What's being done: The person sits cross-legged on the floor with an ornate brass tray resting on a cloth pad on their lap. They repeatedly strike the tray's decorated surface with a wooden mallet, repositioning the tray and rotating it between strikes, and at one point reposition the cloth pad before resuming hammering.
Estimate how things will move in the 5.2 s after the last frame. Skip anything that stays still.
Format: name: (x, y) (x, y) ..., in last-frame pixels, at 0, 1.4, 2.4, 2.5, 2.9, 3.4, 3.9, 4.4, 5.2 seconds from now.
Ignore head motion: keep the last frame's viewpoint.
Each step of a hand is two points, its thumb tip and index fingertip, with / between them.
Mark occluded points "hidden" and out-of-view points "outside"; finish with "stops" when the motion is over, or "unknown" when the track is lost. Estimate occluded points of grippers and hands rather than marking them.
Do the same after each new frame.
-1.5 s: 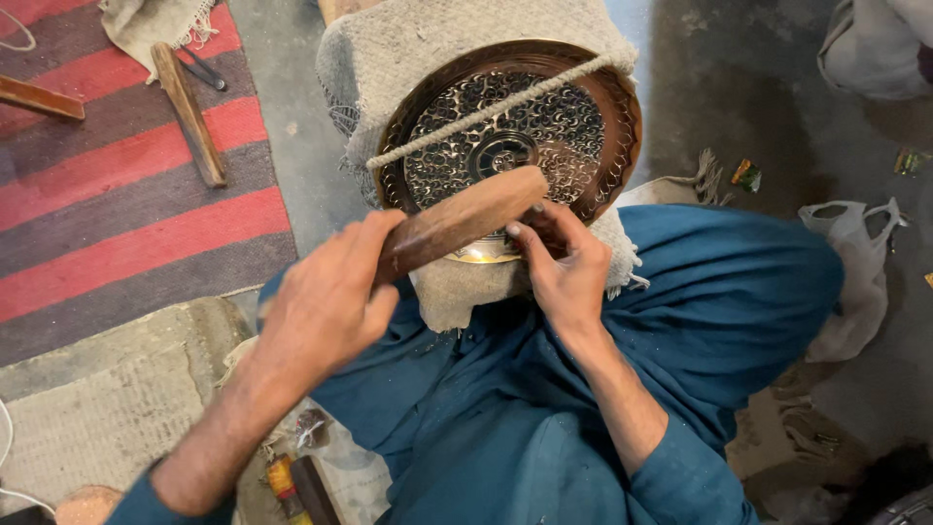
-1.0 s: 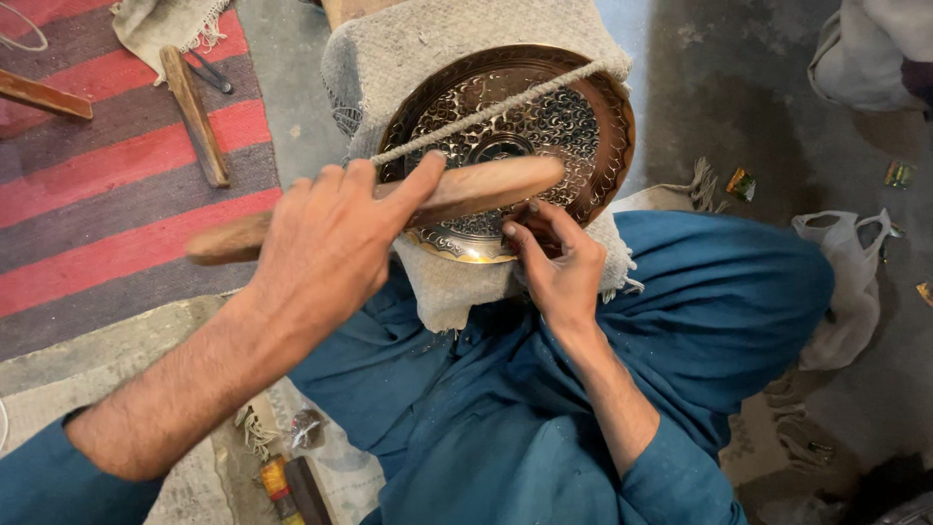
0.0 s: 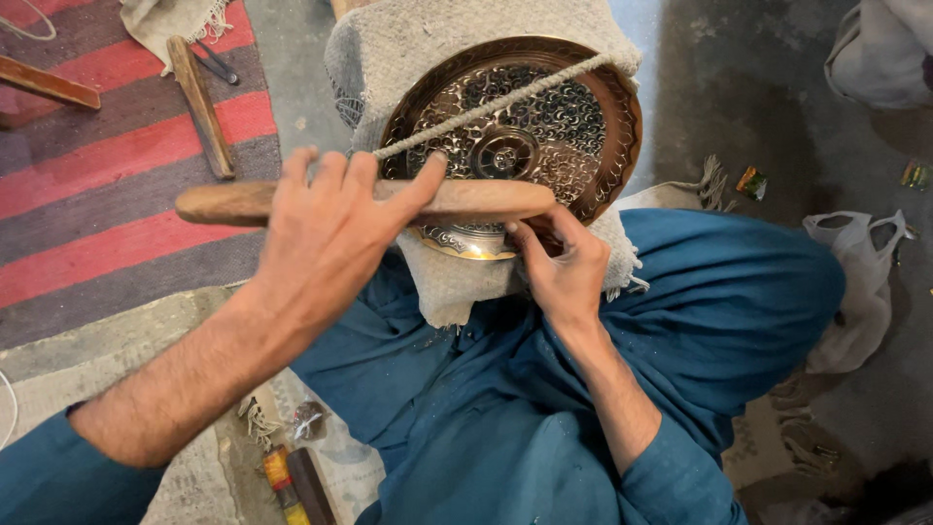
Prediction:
wooden mallet stick: (372, 203) (426, 192) (415, 228) (401, 220) (422, 209) (402, 206) (385, 214) (408, 199) (408, 207)
left hand: (376, 210)/(436, 148) (391, 236)/(428, 141) (386, 257)/(427, 177) (381, 241)/(432, 166) (391, 233)/(440, 156) (386, 225)/(439, 156) (380, 219)/(438, 155) (378, 230)/(423, 152) (379, 239)/(426, 163)
right hand: (514, 224)/(521, 206) (519, 220)/(531, 201) (528, 223)/(537, 203) (526, 222)/(537, 201) (525, 220)/(533, 201) (525, 221)/(534, 199) (525, 222)/(530, 202) (524, 221)/(534, 196) (536, 213)/(549, 189)

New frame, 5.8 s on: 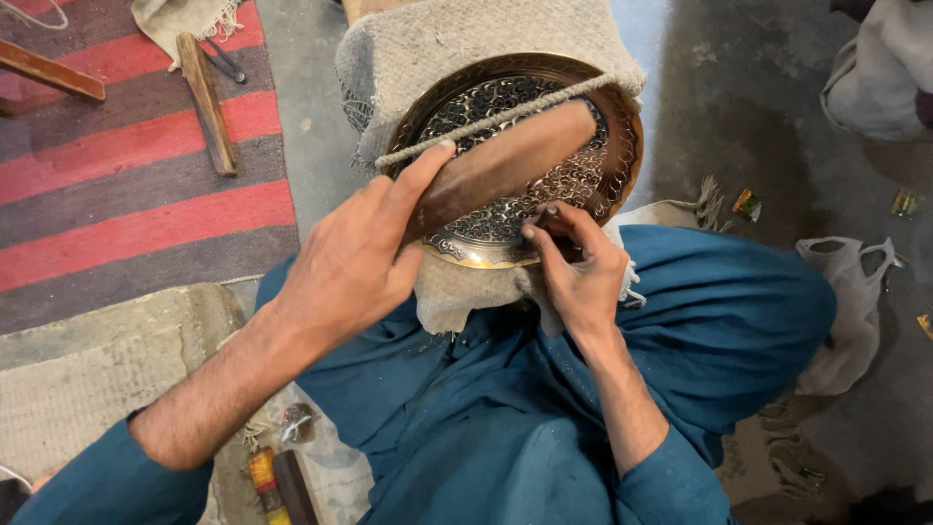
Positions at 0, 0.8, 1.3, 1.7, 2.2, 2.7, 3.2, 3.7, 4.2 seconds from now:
wooden mallet stick: (437, 197) (395, 218) (434, 201) (411, 208) (411, 213) (434, 219) (405, 227) (437, 207) (402, 222)
left hand: (411, 247)/(442, 147) (398, 226)/(450, 164) (400, 233)/(443, 159) (397, 224)/(443, 156) (403, 229)/(449, 154) (398, 256)/(435, 173) (394, 246)/(447, 173) (407, 237)/(445, 162) (396, 232)/(440, 170)

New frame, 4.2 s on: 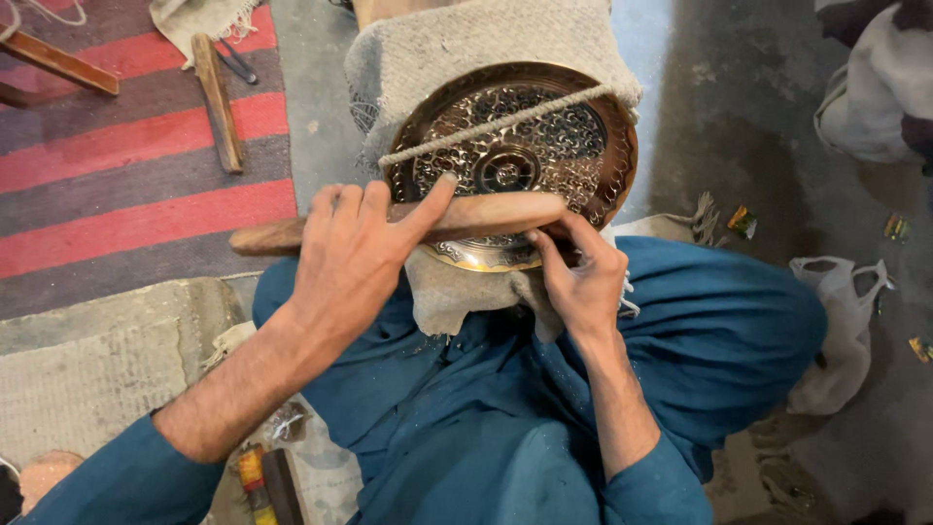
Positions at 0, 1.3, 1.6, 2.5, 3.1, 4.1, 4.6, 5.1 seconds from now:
wooden mallet stick: (402, 223) (435, 213) (423, 222) (410, 226) (412, 228) (452, 194) (437, 231) (443, 218)
left hand: (397, 233)/(442, 174) (398, 254)/(429, 174) (400, 245)/(442, 173) (404, 235)/(447, 175) (401, 236)/(450, 176) (408, 230)/(457, 160) (415, 261)/(443, 185) (421, 242)/(459, 169)
right hand: (536, 233)/(547, 211) (545, 229)/(556, 204) (542, 231)/(557, 207) (544, 228)/(556, 205) (545, 229)/(556, 204) (550, 225)/(561, 204) (554, 225)/(569, 201) (555, 222)/(569, 200)

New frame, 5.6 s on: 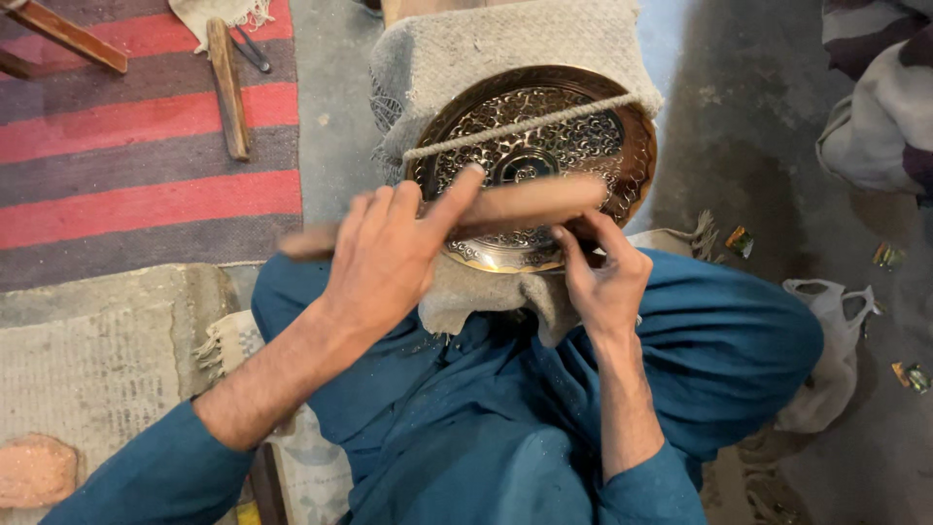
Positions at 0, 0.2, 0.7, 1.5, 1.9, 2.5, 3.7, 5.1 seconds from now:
wooden mallet stick: (449, 214) (448, 216) (429, 223) (459, 198) (425, 216) (298, 307) (429, 440) (425, 389)
small metal chisel: hidden hidden hidden (574, 220) (685, 239) (594, 467) (560, 437) hidden
left hand: (425, 236)/(474, 172) (424, 235)/(474, 172) (419, 228)/(472, 168) (427, 217)/(477, 152) (397, 272)/(408, 186) (282, 289)/(309, 298) (405, 438)/(417, 412) (396, 12)/outside
right hand: (561, 231)/(576, 209) (560, 230)/(573, 208) (559, 231)/(571, 205) (564, 229)/(578, 210) (678, 254)/(694, 244) (604, 475)/(614, 463) (673, 294)/(666, 291) (641, 81)/(642, 90)

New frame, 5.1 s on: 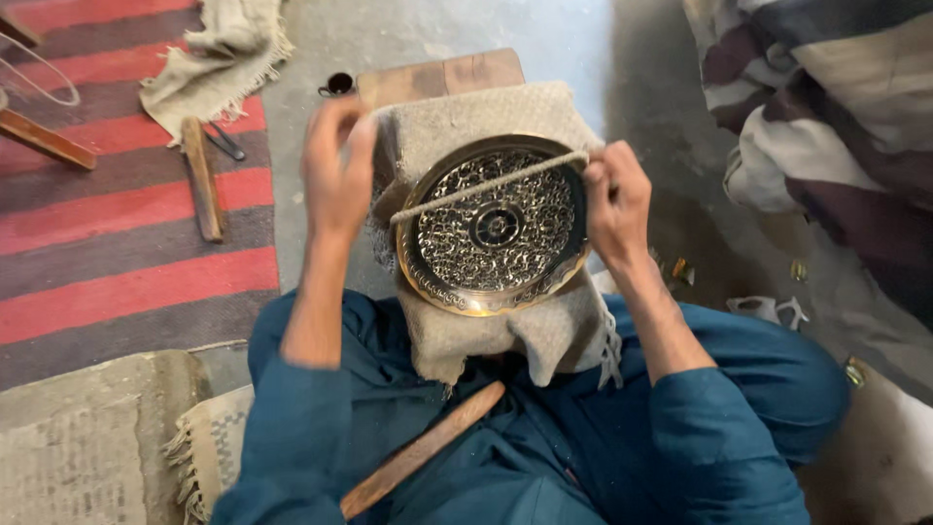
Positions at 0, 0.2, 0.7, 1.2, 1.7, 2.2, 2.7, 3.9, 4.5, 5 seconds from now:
wooden mallet stick: (423, 449) (423, 449) (423, 449) (423, 449) (423, 449) (423, 449) (423, 449) (423, 449) (392, 462) (364, 449)
small metal chisel: hidden hidden hidden hidden hidden hidden hidden hidden (568, 290) (534, 297)
ornate brass tray: (496, 225) (494, 226) (488, 230) (495, 237) (500, 234) (500, 233) (504, 234) (514, 212) stops
beige rope: (490, 185) (488, 186) (479, 220) (495, 258) (498, 256) (489, 196) (499, 176) (495, 161) stops
beige fringed cloth pad: (474, 114) (482, 113) (485, 119) (481, 133) (486, 127) (479, 120) stops
left hand: (377, 104)/(379, 95) (472, 68)/(483, 67) (464, 101)/(477, 117) (396, 169)/(385, 142) (398, 315)/(393, 296) (384, 200)/(391, 194) (404, 183)/(424, 172) (364, 307)/(370, 303) (389, 487)/(389, 449) (360, 501)/(366, 460)
right hand: (583, 147)/(583, 154) (600, 124)/(582, 147) (573, 132)/(578, 156) (601, 158)/(597, 185) (593, 154)/(596, 186) (557, 106)/(574, 147) (567, 67)/(586, 139) (656, 240)/(652, 231) (568, 283)/(581, 255) (533, 299)/(533, 274)

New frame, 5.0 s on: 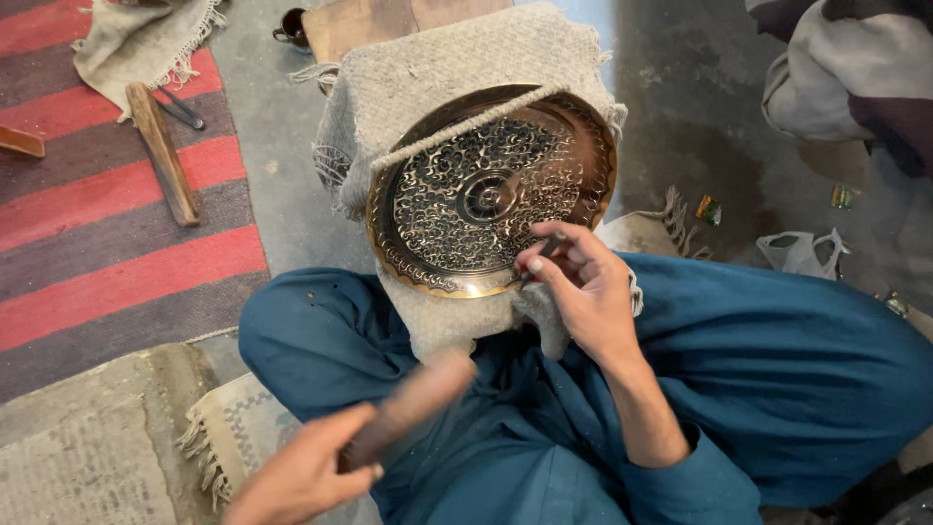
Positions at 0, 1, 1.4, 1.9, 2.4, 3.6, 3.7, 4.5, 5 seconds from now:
wooden mallet stick: (372, 437) (439, 457) (439, 457) (439, 457) (439, 457) (425, 443) (422, 442) (459, 378) (427, 371)
small metal chisel: (541, 257) (564, 214) (575, 194) (561, 273) (552, 282) (564, 286) (569, 282) (561, 266) (558, 265)
beige fringed cloth pad: (455, 55) (499, 322) (483, 229) (483, 219) (481, 220) (484, 228) (488, 225) (480, 216) (480, 216)
left hand: (378, 476)/(380, 434) (432, 363)/(446, 349) (418, 327)/(408, 257) (500, 290)/(503, 275) (486, 288)/(492, 279) (438, 450)/(419, 418) (429, 441)/(414, 409) (481, 368)/(424, 322) (466, 355)/(401, 314)
right hand: (540, 260)/(538, 232) (541, 347)/(547, 322) (569, 208)/(556, 165) (542, 268)/(542, 252) (532, 277)/(531, 266) (537, 281)/(535, 268) (538, 278)/(535, 265) (532, 288)/(541, 256) (532, 284)/(547, 252)

